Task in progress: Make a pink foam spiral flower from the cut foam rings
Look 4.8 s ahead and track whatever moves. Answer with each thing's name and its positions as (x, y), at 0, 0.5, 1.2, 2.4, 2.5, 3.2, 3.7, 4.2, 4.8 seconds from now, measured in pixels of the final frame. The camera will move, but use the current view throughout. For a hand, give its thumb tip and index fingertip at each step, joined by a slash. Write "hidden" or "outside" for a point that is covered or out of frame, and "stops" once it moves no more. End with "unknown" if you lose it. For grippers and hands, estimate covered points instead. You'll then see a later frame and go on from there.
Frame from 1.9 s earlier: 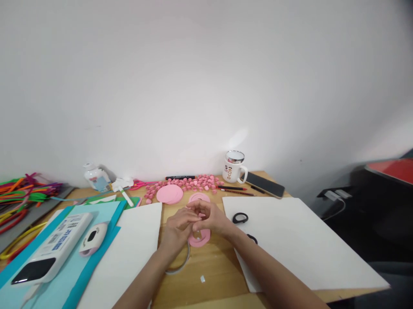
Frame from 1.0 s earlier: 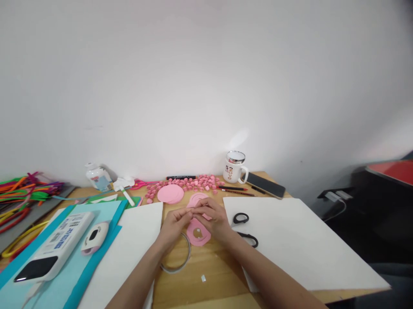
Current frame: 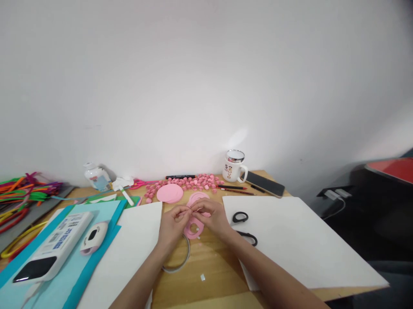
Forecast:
right hand: (193, 214)/(192, 213) (196, 209)/(192, 206) (201, 206)/(197, 206) (198, 206)/(198, 204) (198, 206)/(198, 203) (200, 206)/(200, 202) (199, 205)/(198, 201) stops

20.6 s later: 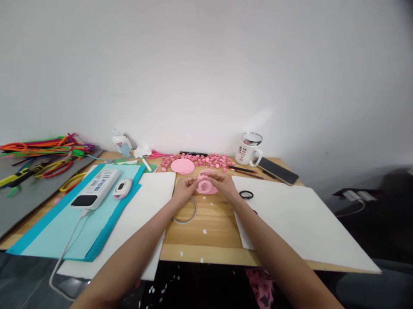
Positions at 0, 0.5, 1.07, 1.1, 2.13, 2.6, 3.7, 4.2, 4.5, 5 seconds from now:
right hand: (207, 179)/(204, 174) (206, 181)/(206, 177) (206, 181)/(207, 178) (206, 181)/(206, 177) (208, 179)/(205, 175) (206, 182)/(207, 178) (207, 182)/(207, 178) (206, 183)/(207, 178) (204, 186)/(209, 180) (199, 190)/(207, 186)

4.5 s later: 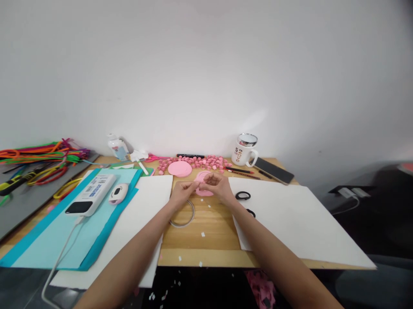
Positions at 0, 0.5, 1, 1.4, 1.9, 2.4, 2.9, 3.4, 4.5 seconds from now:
left hand: (201, 184)/(203, 188) (201, 187)/(202, 190) (196, 181)/(196, 181) (202, 185)/(201, 182) (204, 188)/(203, 186) (194, 178)/(194, 180) (197, 181)/(196, 178) (199, 183)/(199, 180) (201, 186)/(200, 183)
right hand: (201, 188)/(206, 182) (196, 193)/(204, 188) (200, 186)/(204, 180) (204, 181)/(206, 173) (202, 184)/(203, 174) (197, 188)/(198, 186) (200, 185)/(200, 184) (203, 181)/(203, 179) (201, 185)/(199, 184)

